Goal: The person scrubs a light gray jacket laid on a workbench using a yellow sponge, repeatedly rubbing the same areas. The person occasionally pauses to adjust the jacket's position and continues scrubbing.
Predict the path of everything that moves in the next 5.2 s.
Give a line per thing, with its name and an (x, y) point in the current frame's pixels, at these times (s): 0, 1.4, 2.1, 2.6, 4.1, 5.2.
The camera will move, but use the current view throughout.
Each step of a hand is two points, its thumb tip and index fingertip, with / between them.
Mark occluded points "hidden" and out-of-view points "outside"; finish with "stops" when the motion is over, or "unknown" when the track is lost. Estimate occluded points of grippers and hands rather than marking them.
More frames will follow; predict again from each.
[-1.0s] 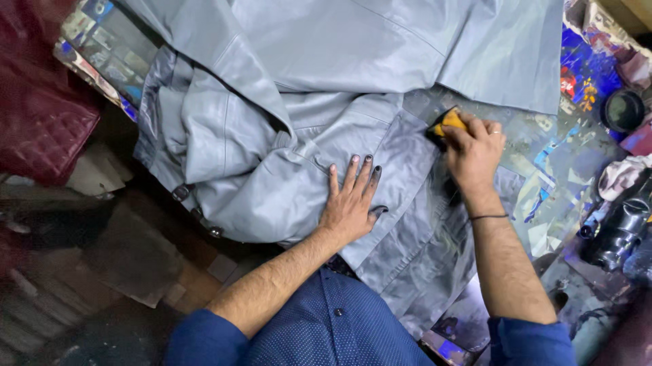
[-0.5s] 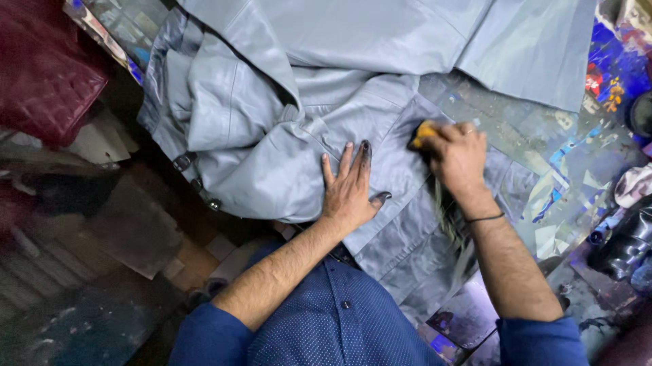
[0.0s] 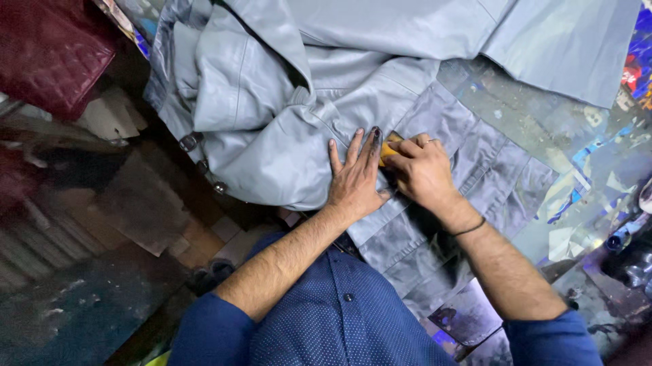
yellow sponge: (391, 150) (411, 141) (446, 134) (455, 130) (423, 186) (390, 196)
left hand: (390, 196)/(374, 136) (383, 209)/(365, 154) (369, 220)/(353, 167) (369, 221)/(358, 167) (362, 232)/(363, 178) (345, 230)/(353, 174)
right hand: (399, 163)/(390, 152) (412, 164)/(400, 151) (442, 157)/(438, 144) (451, 151)/(447, 140) (416, 209)/(410, 195) (396, 220)/(391, 200)

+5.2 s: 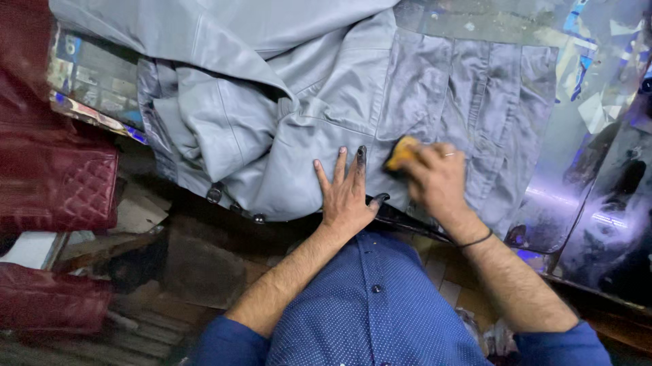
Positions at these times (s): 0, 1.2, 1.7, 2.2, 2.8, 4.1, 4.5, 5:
yellow sponge: (402, 154) (414, 150) (375, 165) (373, 171) (411, 169) (390, 165) (400, 191) (442, 119)
left hand: (378, 204)/(359, 150) (376, 202)/(364, 154) (350, 202)/(350, 159) (349, 199)/(349, 157) (351, 204)/(351, 160) (358, 207)/(368, 197) (358, 206)/(368, 197) (352, 207)/(361, 199)
right hand: (419, 172)/(405, 156) (422, 167)/(410, 155) (382, 182)/(372, 171) (387, 187)/(373, 169) (419, 192)/(406, 175) (399, 184)/(389, 174) (411, 205)/(397, 191) (433, 145)/(424, 134)

